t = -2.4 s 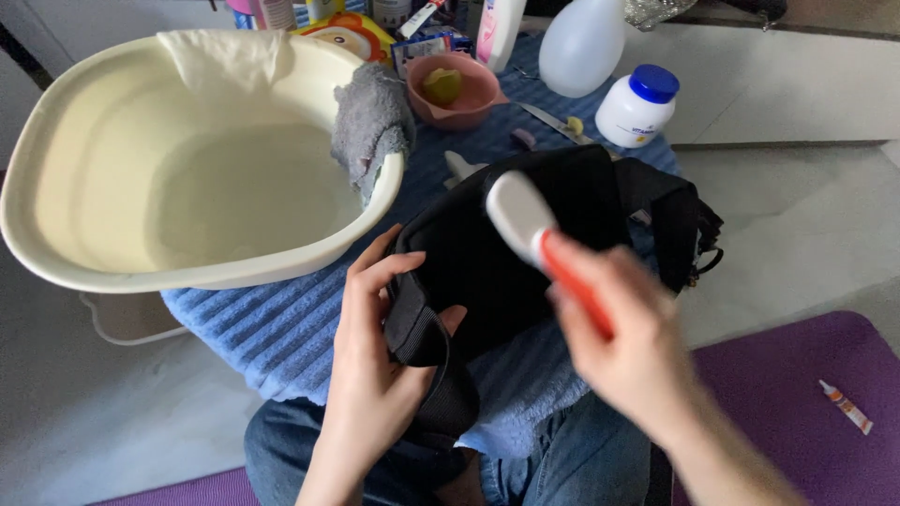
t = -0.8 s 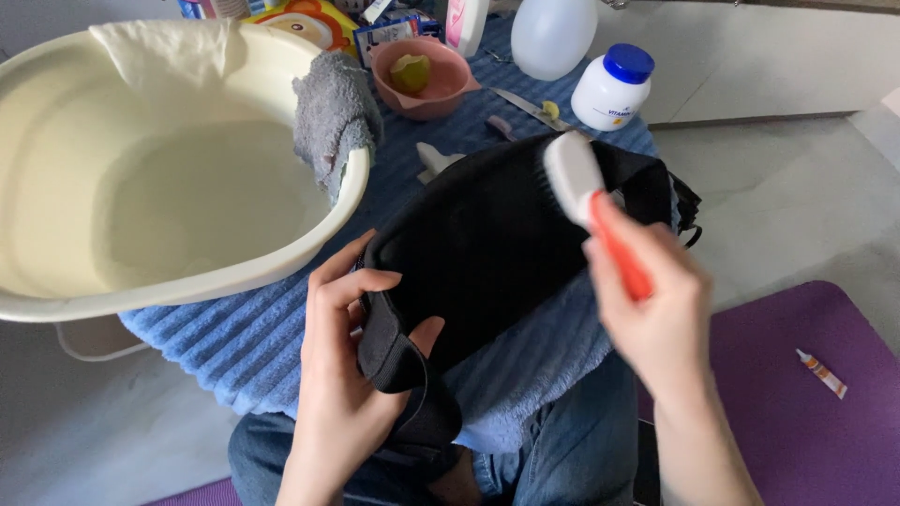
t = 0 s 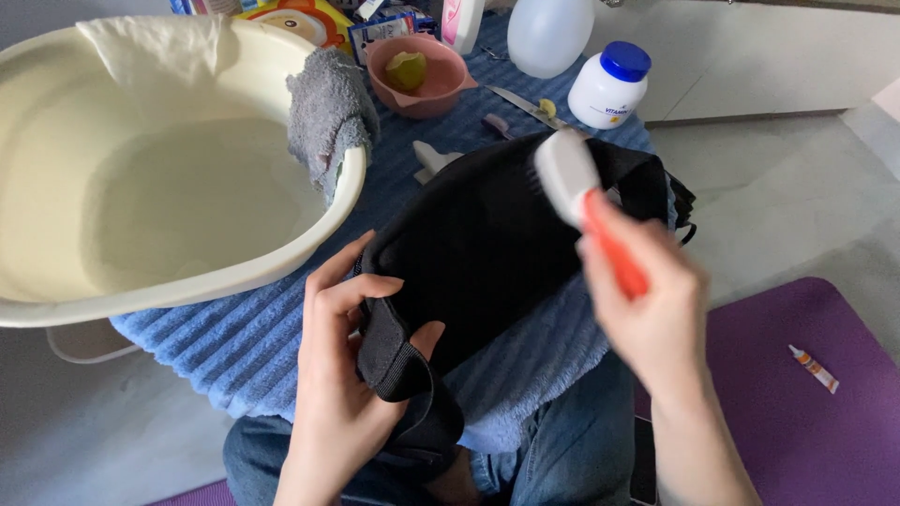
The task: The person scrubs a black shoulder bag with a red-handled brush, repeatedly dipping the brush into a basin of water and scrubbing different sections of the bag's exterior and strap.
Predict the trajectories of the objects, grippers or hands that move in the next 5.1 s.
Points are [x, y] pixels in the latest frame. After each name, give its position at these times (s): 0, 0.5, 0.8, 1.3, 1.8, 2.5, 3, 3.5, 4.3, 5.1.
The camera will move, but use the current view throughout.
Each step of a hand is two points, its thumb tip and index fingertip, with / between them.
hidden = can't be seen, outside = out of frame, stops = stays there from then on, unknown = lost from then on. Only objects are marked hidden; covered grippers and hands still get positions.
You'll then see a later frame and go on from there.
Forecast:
red-handled white scrub brush: [591, 209] [586, 213] [589, 195] [559, 211] [509, 281] [571, 211] [565, 212] [564, 235] [495, 288] [471, 315]
black shoulder bag: [478, 253] [481, 252] [480, 253] [476, 252] [483, 250] [477, 252] [476, 256] [479, 253] [489, 243] [506, 242]
left hand: [433, 333]/[393, 284] [434, 337]/[393, 288] [435, 337]/[395, 289] [437, 341]/[401, 296] [437, 340]/[400, 296] [439, 341]/[398, 294] [438, 344]/[397, 298] [436, 346]/[399, 302] [433, 337]/[377, 292] [447, 341]/[404, 306]
right hand: [588, 243]/[595, 199] [583, 252]/[585, 201] [585, 232]/[588, 185] [556, 251]/[560, 202] [514, 325]/[514, 272] [570, 251]/[571, 198] [569, 249]/[560, 200] [559, 282]/[568, 231] [498, 334]/[496, 281] [494, 358]/[468, 306]

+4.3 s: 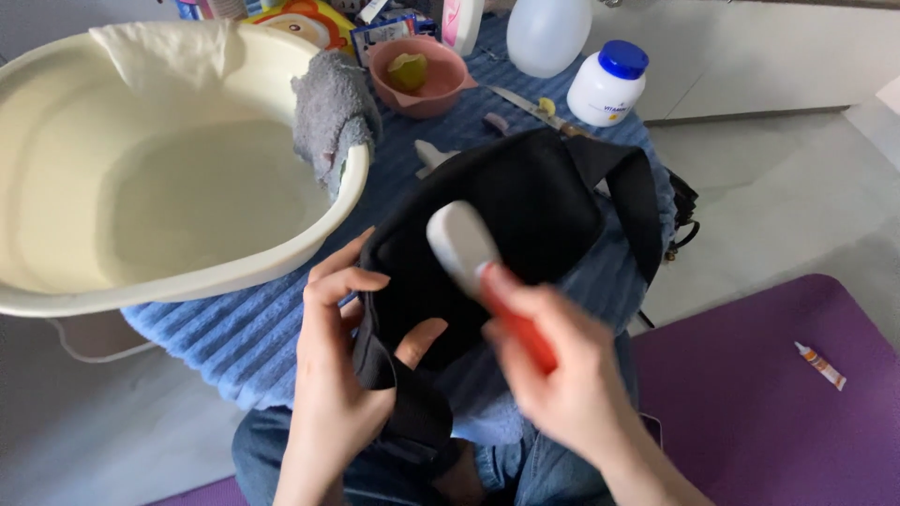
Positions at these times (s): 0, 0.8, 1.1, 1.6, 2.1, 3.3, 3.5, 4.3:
red-handled white scrub brush: [492, 282] [468, 308] [520, 252] [496, 280] [507, 285] [605, 219] [653, 191] [231, 149]
black shoulder bag: [485, 239] [501, 237] [497, 246] [514, 225] [527, 229] [515, 255] [514, 250] [508, 265]
left hand: [432, 330]/[377, 288] [446, 334]/[403, 300] [449, 331]/[414, 303] [435, 349]/[452, 302] [437, 351]/[460, 314] [449, 338]/[455, 318] [450, 340]/[457, 319] [446, 349]/[463, 302]
right hand: [496, 328]/[493, 276] [491, 349]/[464, 299] [536, 298]/[518, 235] [532, 328]/[487, 268] [539, 330]/[494, 275] [611, 263]/[605, 212] [656, 227]/[653, 183] [226, 153]/[265, 135]

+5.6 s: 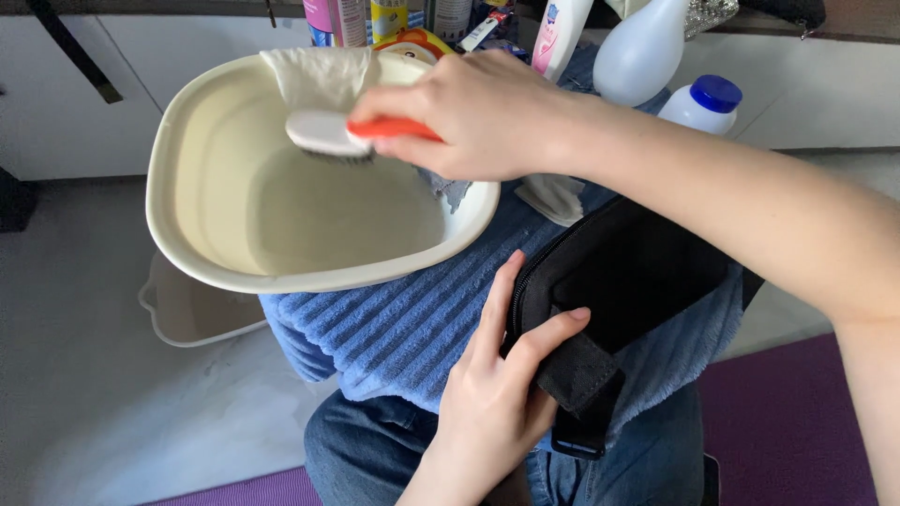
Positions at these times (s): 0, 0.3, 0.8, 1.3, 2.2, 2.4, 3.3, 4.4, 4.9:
red-handled white scrub brush: [363, 132] [375, 150] [372, 138] [446, 106] [581, 317] [591, 350] [646, 337] [629, 364] [664, 319]
black shoulder bag: [619, 277] [622, 280] [621, 286] [610, 261] [592, 260] [582, 268] stops
left hand: [538, 374]/[580, 316] [540, 367]/[577, 316] [548, 366]/[581, 315] [547, 335]/[542, 274] [478, 274]/[483, 221] [460, 284]/[478, 238] [500, 294]/[472, 266] stops
right hand: [383, 140]/[358, 123] [387, 155]/[371, 144] [390, 141]/[369, 130] [458, 83]/[440, 117] [591, 349]/[581, 302] [605, 387]/[598, 340] [660, 380]/[637, 324] [648, 413]/[621, 347] [672, 366]/[655, 308]

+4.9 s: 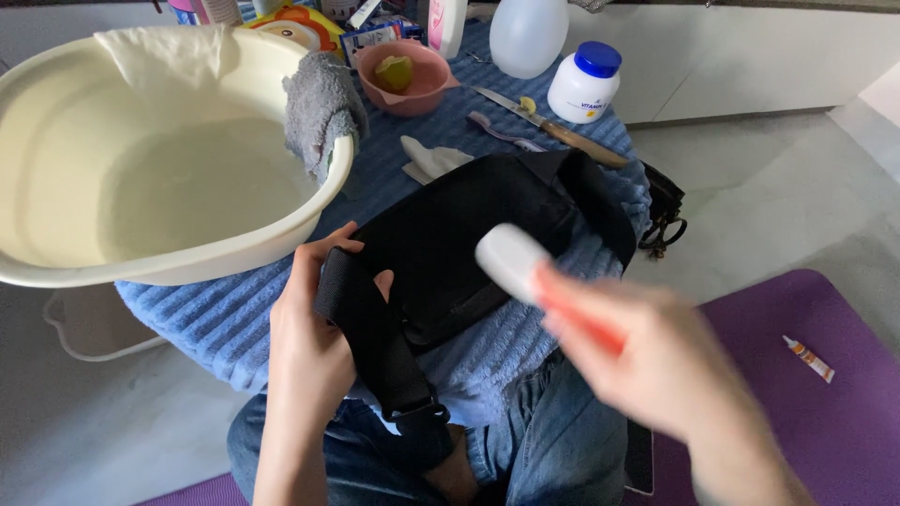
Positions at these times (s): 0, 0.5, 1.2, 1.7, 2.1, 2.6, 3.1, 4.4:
red-handled white scrub brush: [546, 285] [566, 258] [488, 331] [542, 263] [549, 266] [507, 310] [484, 331] [493, 345]
right hand: [555, 330]/[537, 275] [575, 299]/[558, 247] [512, 375]/[476, 331] [558, 302]/[535, 253] [573, 304]/[540, 253] [534, 351]/[495, 300] [514, 370]/[475, 316] [523, 383]/[480, 331]

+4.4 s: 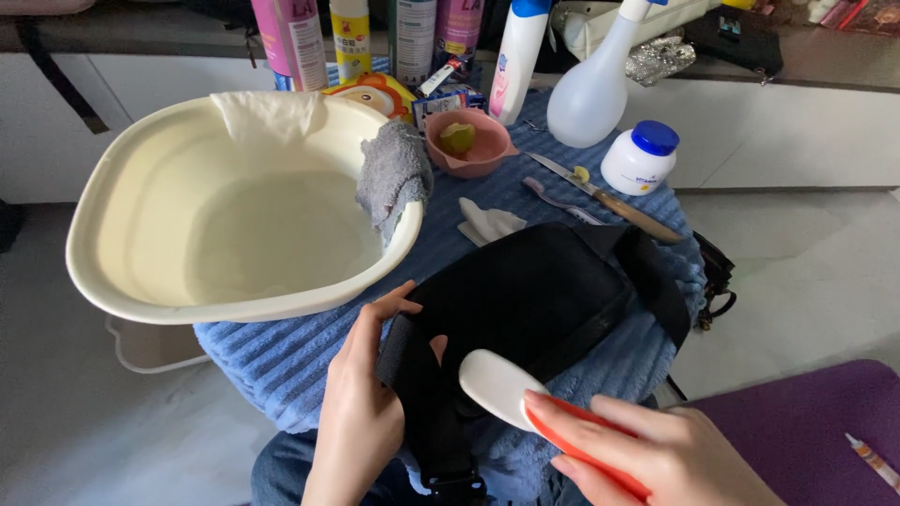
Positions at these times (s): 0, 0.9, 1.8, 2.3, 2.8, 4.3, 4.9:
red-handled white scrub brush: [540, 412] [614, 337] [631, 327] [501, 438] [628, 321] [657, 283] [291, 196]
black shoulder bag: [517, 309] [511, 315] [513, 315] [520, 307] [512, 315] [518, 315] [505, 325]
right hand: [568, 457]/[528, 396] [634, 386]/[607, 322] [635, 375]/[628, 313] [508, 478]/[505, 418] [626, 361]/[633, 306] [672, 329]/[658, 271] [295, 200]/[322, 184]

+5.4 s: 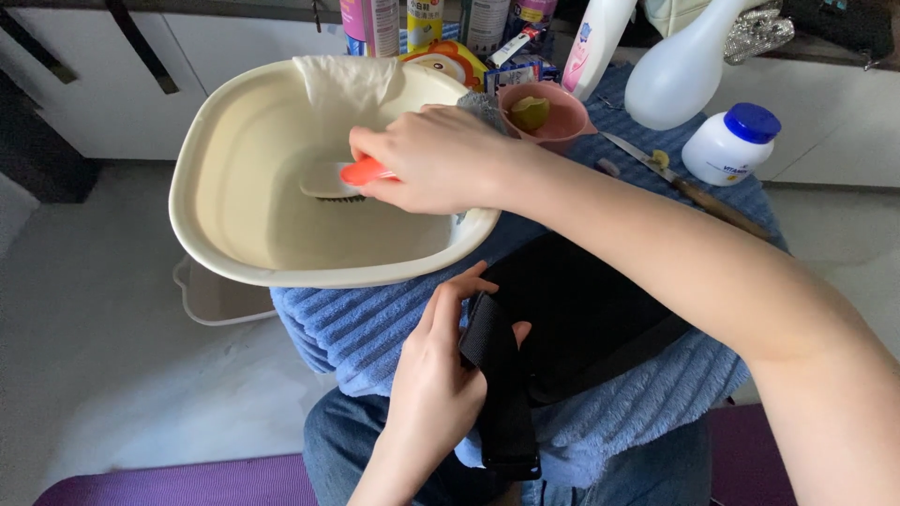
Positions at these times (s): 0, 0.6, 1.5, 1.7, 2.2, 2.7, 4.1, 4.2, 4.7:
red-handled white scrub brush: [354, 176] [395, 159] [455, 143] [494, 128] [624, 225] [641, 262] [667, 300] [669, 301] [738, 236]
black shoulder bag: [585, 312] [580, 313] [577, 294] [576, 294] [571, 303] [572, 297] [584, 261] stops
left hand: [523, 330]/[493, 293] [518, 330]/[486, 288] [457, 354]/[462, 260] [474, 388]/[449, 279] [475, 401]/[520, 313] [449, 359]/[492, 301] [508, 334]/[500, 279] stops
right hand: [362, 181]/[382, 163] [410, 168]/[422, 147] [457, 122]/[456, 157] [501, 109]/[491, 138] [639, 215]/[591, 221] [656, 250]/[610, 258] [683, 326]/[671, 278] [681, 329]/[673, 279] [751, 270]/[745, 225]

